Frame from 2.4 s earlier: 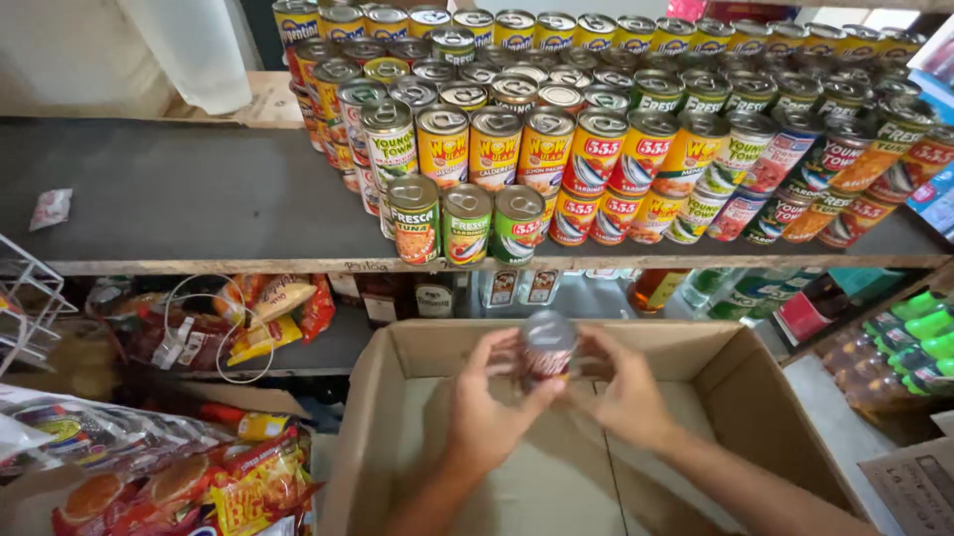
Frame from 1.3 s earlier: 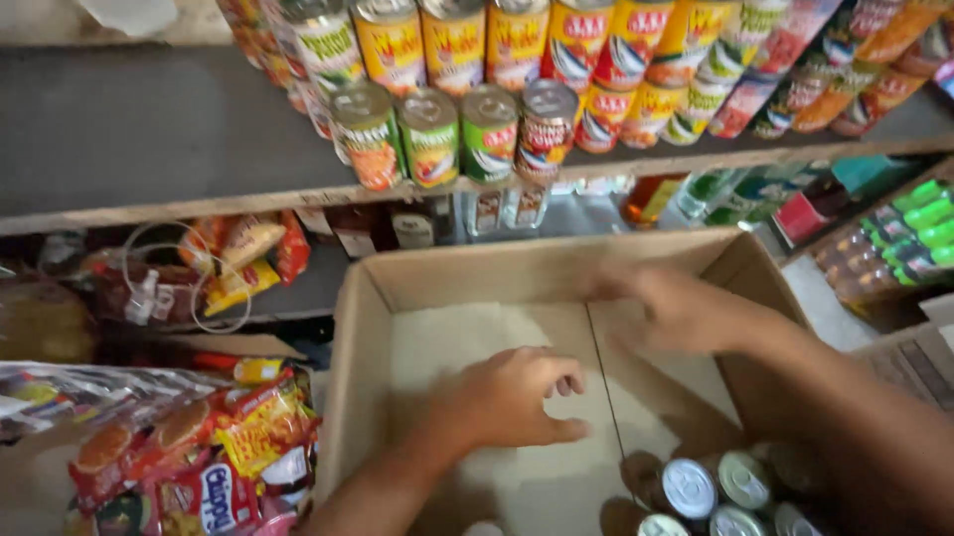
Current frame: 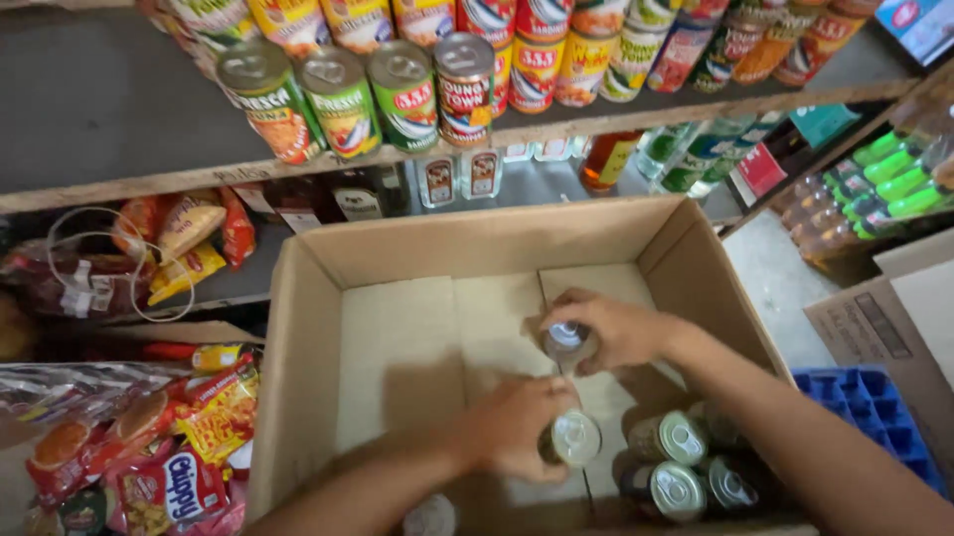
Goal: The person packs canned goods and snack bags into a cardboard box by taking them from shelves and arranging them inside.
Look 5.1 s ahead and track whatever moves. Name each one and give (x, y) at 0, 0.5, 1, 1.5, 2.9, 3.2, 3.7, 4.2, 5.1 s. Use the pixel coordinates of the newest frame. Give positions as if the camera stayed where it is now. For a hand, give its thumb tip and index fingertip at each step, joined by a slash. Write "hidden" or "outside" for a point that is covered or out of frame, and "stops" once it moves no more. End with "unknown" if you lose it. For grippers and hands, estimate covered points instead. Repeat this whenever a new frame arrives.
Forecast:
red and green Young's Town sardines can: (566, 339) (565, 207) (533, 82) stops
black and yellow Family's sardines can: (571, 439) (465, 266) (473, 281) (476, 284) (592, 72) (595, 66) stops
white and green Young's Town can: (429, 518) hidden hidden hidden hidden (525, 332) (553, 288) (615, 198) (654, 59)
left hand: (562, 473)/(574, 422) (475, 275)/(452, 228) (488, 293)/(464, 244) (479, 279)/(468, 233) (491, 459)/(493, 430) (518, 374)/(501, 288) (530, 322)/(504, 275) (569, 356)/(572, 280) (546, 347)/(552, 315)
right hand: (585, 371)/(543, 334) (577, 235)/(577, 164) (536, 111)/(528, 45) (528, 235)/(545, 170) (587, 116)/(629, 45) (564, 229)/(568, 184) (569, 324)/(541, 259) (610, 228)/(610, 175) (635, 236)/(646, 160)

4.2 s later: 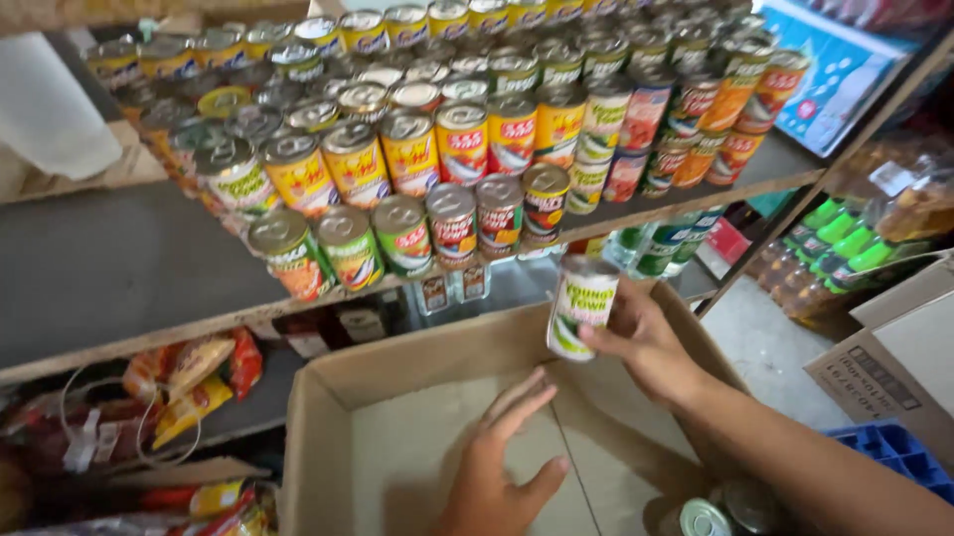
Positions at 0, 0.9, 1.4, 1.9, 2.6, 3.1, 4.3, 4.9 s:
white and green Young's Town can: (581, 308) (598, 187) stops
blue and pink labelled can: hidden (746, 491) (741, 501) (624, 469) (662, 196) (644, 176) stops
white and yellow-green Young's Town can: (699, 520) (699, 520) (699, 520) (699, 520) (699, 520) (699, 520) (661, 392) (713, 268)
left hand: (561, 465)/(553, 388) (542, 456)/(544, 421) (567, 533)/(571, 504) outside/(621, 468) (676, 295)/(641, 253) (665, 298)/(624, 224) (674, 412)/(634, 375) (726, 404)/(706, 342)
right hand: (582, 335)/(576, 286) (609, 337)/(604, 270) outside (665, 481)/(624, 411) (650, 230)/(680, 190) (634, 213)/(664, 162) (666, 442)/(672, 347) (688, 284)/(701, 242)

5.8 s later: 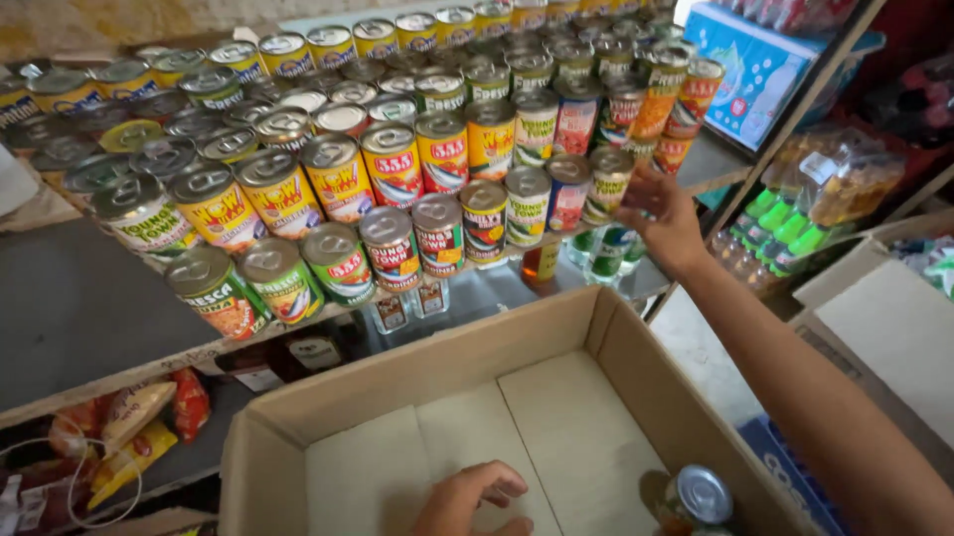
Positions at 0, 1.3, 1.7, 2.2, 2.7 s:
dark green Fresca tuna can: (698, 497) (627, 367) (675, 222) (642, 152) (638, 163)
left hand: (529, 523)/(519, 492) (661, 409)/(611, 347) (659, 360)/(618, 289) (548, 510)/(548, 497) outside/(567, 507)
right hand: (621, 214)/(636, 169) (628, 409)/(628, 336) (651, 239)/(673, 213) (623, 181)/(646, 149) (642, 431)/(617, 388)

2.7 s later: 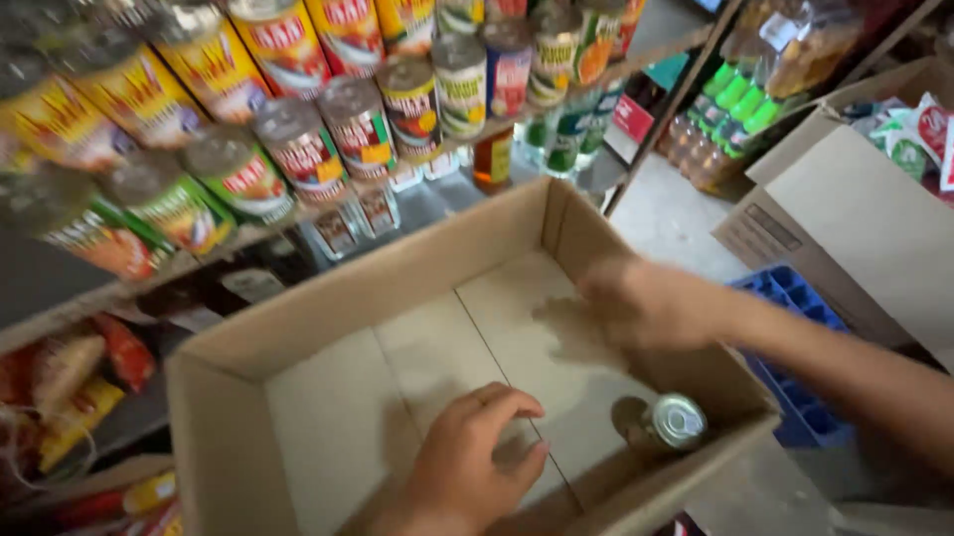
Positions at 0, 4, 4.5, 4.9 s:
right hand: (607, 336)/(582, 296) (527, 269)/(513, 226) (478, 467)/(416, 392) (438, 455)/(403, 397)

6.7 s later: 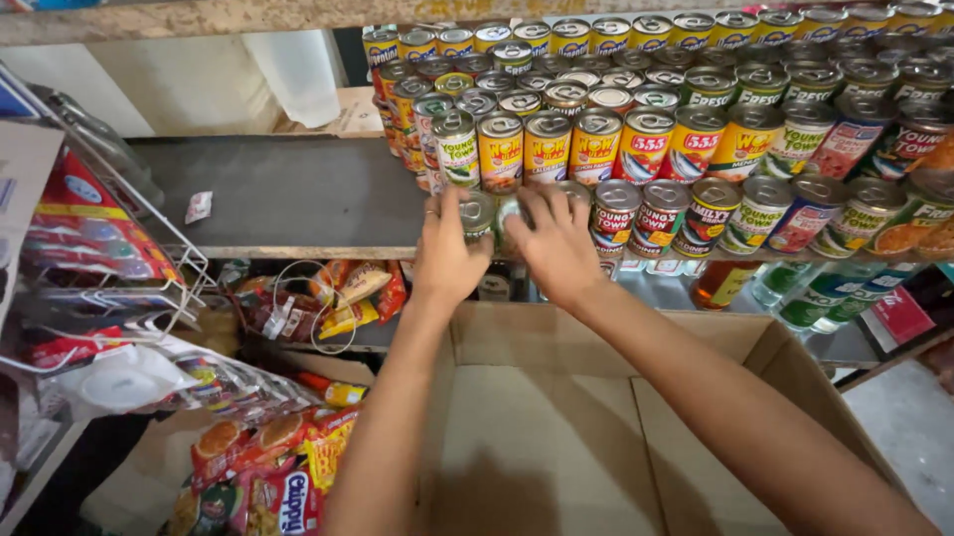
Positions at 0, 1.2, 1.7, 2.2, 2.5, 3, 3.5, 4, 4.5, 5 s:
green and orange Fresca tuna can: (474, 216) outside outside outside outside stops
green Fresca sardines can: (514, 217) outside outside outside outside stops
green 555 sardines can: (572, 203) (572, 203) (572, 203) (572, 203) (572, 203) (571, 209) (582, 401) outside outside outside
red Young's Town sardines can: (614, 216) (614, 216) (614, 216) (614, 216) (614, 216) (616, 213) (617, 429) outside outside outside
left hand: (485, 236)/(464, 194) outside outside outside (546, 428)/(553, 366) (586, 245)/(585, 202) (592, 428)/(590, 371) outside outside outside
right hand: (529, 244)/(519, 219) outside/(546, 508) outside outside (560, 503)/(537, 441) (622, 238)/(624, 208) (612, 453)/(611, 402) outside outside outside

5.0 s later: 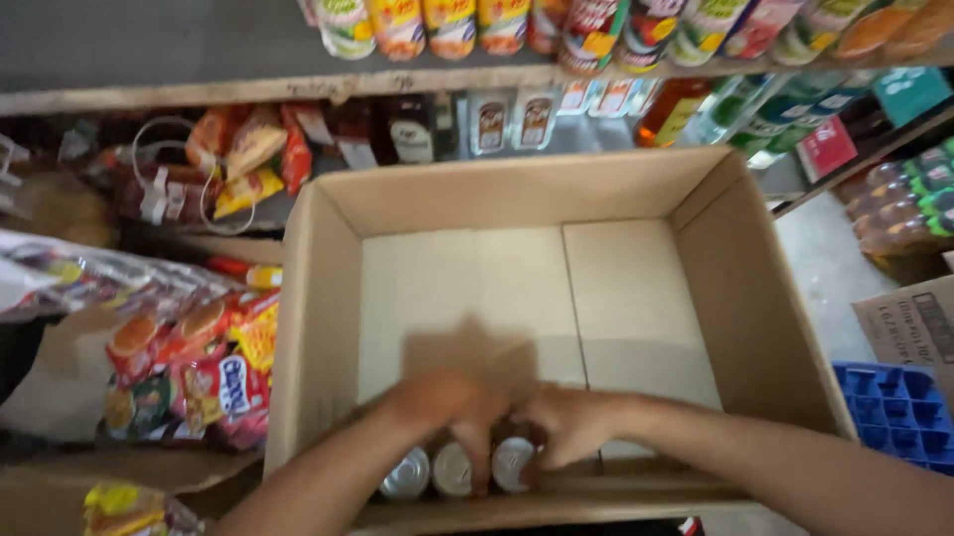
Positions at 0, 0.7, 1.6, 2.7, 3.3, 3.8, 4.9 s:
green 555 sardines can: (455, 467) (456, 440) hidden hidden (477, 477) stops
red Young's Town sardines can: (514, 460) (522, 439) hidden hidden (517, 472) stops
red and green Young's Town sardines can: (592, 34) (592, 34) outside (572, 448) (563, 466) (559, 462) (569, 461)
black and yellow Family's sardines can: (648, 33) (648, 33) outside (597, 407) (599, 438) (611, 465) (622, 463)
white and green Young's Town can: (704, 30) (704, 30) (704, 30) (704, 30) (704, 30) (704, 30) (743, 116)
blue and pink labelled can: (760, 27) (760, 27) (760, 27) (760, 27) (760, 27) (760, 27) (785, 121)
left hand: (469, 489)/(514, 441) (499, 395)/(533, 339) (605, 82)/outside (563, 463)/(572, 436) (558, 487)/(569, 462) (548, 476)/(552, 435) (734, 153)/(758, 63)
right hand: (530, 487)/(502, 454) (534, 457)/(507, 438) (664, 63)/outside (618, 438)/(592, 404) (628, 476)/(577, 429) (634, 483)/(596, 445) (755, 168)/(811, 124)

